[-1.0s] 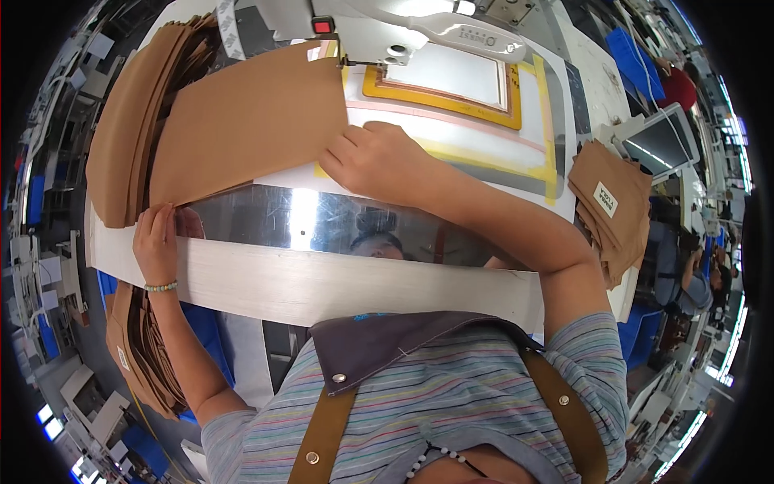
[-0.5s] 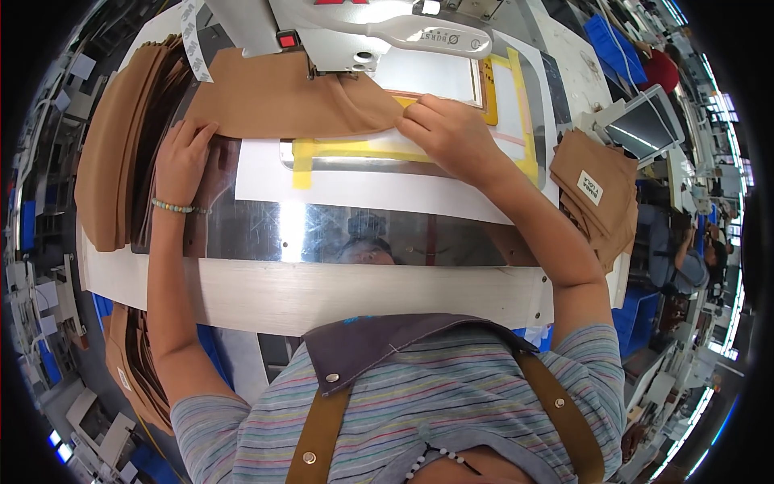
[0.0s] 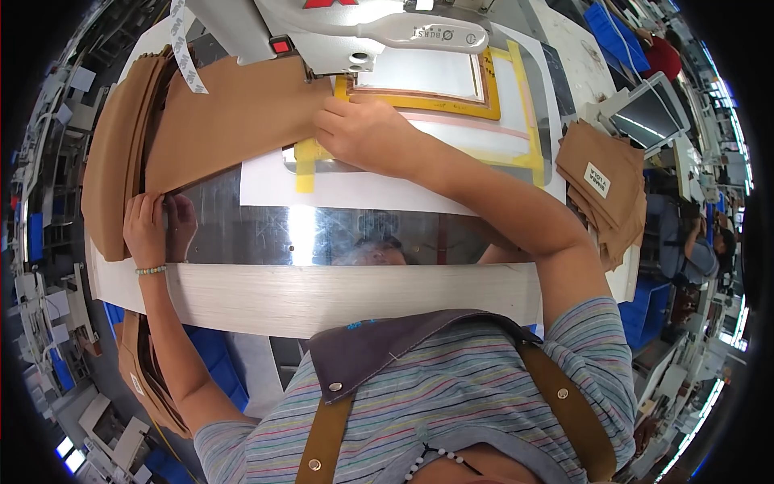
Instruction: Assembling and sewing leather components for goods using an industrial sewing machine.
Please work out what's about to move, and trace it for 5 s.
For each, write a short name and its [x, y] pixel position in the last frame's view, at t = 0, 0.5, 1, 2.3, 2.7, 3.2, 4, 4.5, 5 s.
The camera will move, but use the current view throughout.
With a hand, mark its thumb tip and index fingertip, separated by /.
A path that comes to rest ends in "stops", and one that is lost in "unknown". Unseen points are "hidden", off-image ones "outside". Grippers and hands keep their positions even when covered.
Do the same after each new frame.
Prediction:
large brown leather panel: [236, 116] [397, 78] [418, 78] stops
small brown pocket piece with white label: [601, 177] [601, 177] [601, 177] [601, 177] [601, 177] [601, 177] [594, 119] [394, 72] [420, 63]
left hand: [155, 197]/[156, 188] [277, 118]/[288, 107] [301, 134]/[309, 102] [302, 140]/[303, 106] [298, 140]/[301, 108] [291, 135]/[296, 108] [288, 118]/[294, 87] [326, 88]/[336, 74] [316, 76]/[325, 60]
right hand: [338, 139]/[339, 141] [515, 135]/[515, 134] [521, 154]/[525, 128] [525, 153]/[522, 127] [523, 154]/[520, 127] [521, 155]/[520, 127] [594, 122]/[596, 125] [404, 55]/[399, 46] [381, 96]/[352, 91]

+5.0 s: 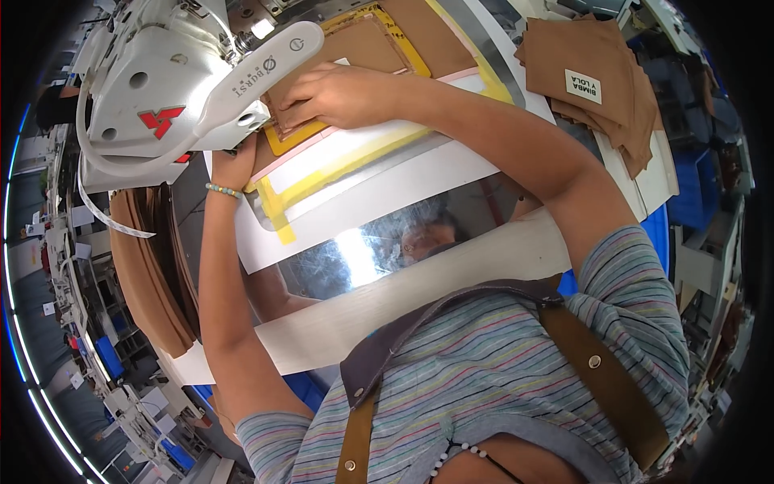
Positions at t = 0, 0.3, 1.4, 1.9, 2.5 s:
small brown pocket piece with white label: [335, 59] [337, 56] [334, 55] [328, 79] [340, 134]
left hand: [256, 127]/[255, 108] [270, 110]/[276, 86] [251, 118]/[244, 99] [239, 138]/[236, 124] [238, 178]/[240, 162]
right hand: [315, 114]/[288, 126] [313, 113]/[286, 121] [309, 111]/[290, 121] [302, 103]/[281, 102] [314, 127]/[294, 126]

